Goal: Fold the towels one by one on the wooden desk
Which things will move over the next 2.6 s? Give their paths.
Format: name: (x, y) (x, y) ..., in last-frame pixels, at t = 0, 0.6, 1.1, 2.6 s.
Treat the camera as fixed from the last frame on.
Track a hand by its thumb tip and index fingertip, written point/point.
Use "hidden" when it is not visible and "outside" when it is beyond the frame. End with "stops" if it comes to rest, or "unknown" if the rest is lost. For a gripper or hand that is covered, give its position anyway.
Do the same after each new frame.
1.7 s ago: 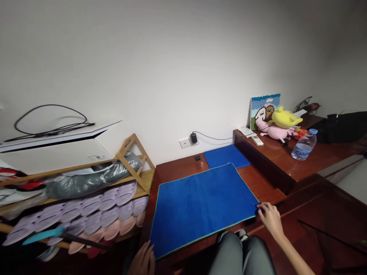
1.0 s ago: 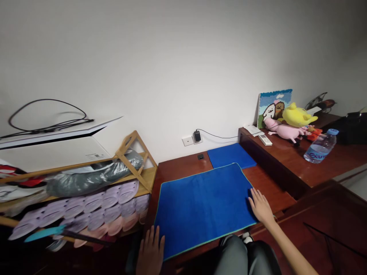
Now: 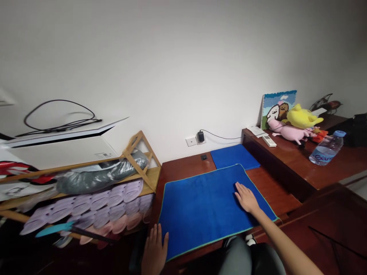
left hand: (165, 237)/(164, 224) (226, 198)/(222, 188) (170, 206)/(166, 199) (172, 189)/(168, 182)
right hand: (236, 193)/(236, 184) (242, 190)/(244, 181) (243, 190)/(244, 182) (233, 174)/(235, 167)

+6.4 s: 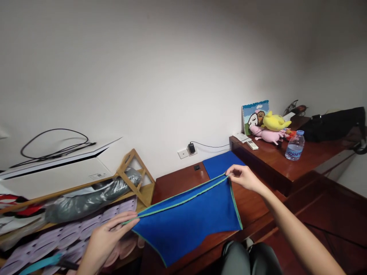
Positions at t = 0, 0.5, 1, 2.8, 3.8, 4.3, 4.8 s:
blue towel with green trim: (189, 218) (188, 211) (188, 220) (192, 205) (195, 227) (198, 218) (198, 218)
left hand: (137, 220)/(135, 218) (132, 216)/(133, 211) (136, 212)/(133, 208) (152, 200)/(152, 200) (191, 252)/(192, 243) (190, 207)/(187, 199) (200, 195)/(199, 188)
right hand: (227, 177)/(227, 177) (238, 178)/(241, 178) (237, 183)/(241, 183) (209, 162)/(212, 164) (213, 205)/(209, 197) (207, 198)/(208, 190) (205, 188)/(205, 181)

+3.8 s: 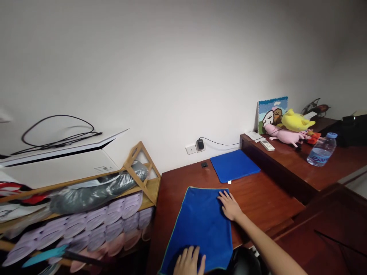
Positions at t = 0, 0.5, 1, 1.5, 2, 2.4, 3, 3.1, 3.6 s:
blue towel with green trim: (202, 228) (206, 218) stops
left hand: (200, 255)/(200, 245) (197, 206)/(194, 197) (208, 194)/(207, 186) (184, 196)/(181, 190) (210, 190)/(208, 183) (186, 196)/(183, 190) (201, 212)/(198, 202) (188, 217)/(184, 208) (209, 222)/(207, 210)
right hand: (223, 207)/(218, 197) (216, 198)/(217, 189) (213, 187)/(214, 179) (212, 187)/(214, 180) (213, 188)/(214, 180) (212, 187)/(213, 180) (217, 201)/(216, 192) (217, 201)/(217, 192) (219, 218)/(218, 206)

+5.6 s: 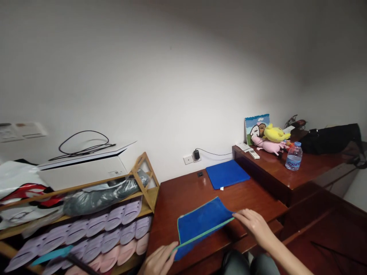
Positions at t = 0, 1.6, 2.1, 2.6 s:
blue towel with green trim: (204, 223) (228, 174) (227, 175) (229, 208)
folded plain blue towel: (227, 174) hidden hidden (251, 198)
left hand: (167, 253)/(181, 243) (221, 191)/(223, 193) (223, 188)/(222, 182) (220, 233)/(223, 219)
right hand: (243, 220)/(232, 215) (249, 182)/(247, 183) (240, 184)/(237, 179) (248, 224)/(243, 213)

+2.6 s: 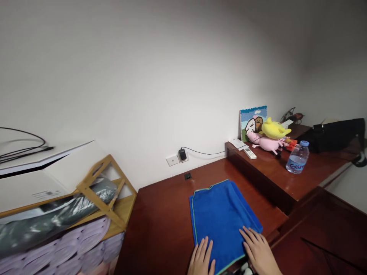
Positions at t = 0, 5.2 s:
left hand: (210, 258)/(213, 240) (170, 266)/(170, 252)

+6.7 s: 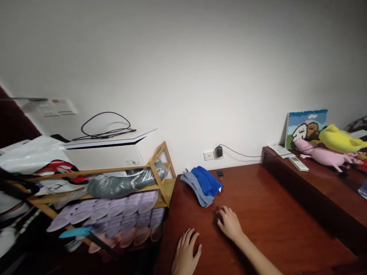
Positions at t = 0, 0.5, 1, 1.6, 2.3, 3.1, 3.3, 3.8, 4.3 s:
light grey-blue towel: (197, 188) (195, 188) (193, 209) (220, 239) (242, 257) (242, 272) (244, 273) (245, 273) outside
left hand: (197, 245)/(199, 233) (197, 247)/(199, 234) (193, 238)/(194, 232) (196, 260)/(194, 255) (157, 261)/(158, 255) outside/(193, 273) outside/(190, 274) outside outside
right hand: (220, 218)/(216, 213) (208, 211)/(204, 202) (210, 241)/(203, 229) (271, 257)/(261, 238) outside/(360, 242) (360, 261)/(345, 246) outside/(362, 244) outside/(365, 252) outside

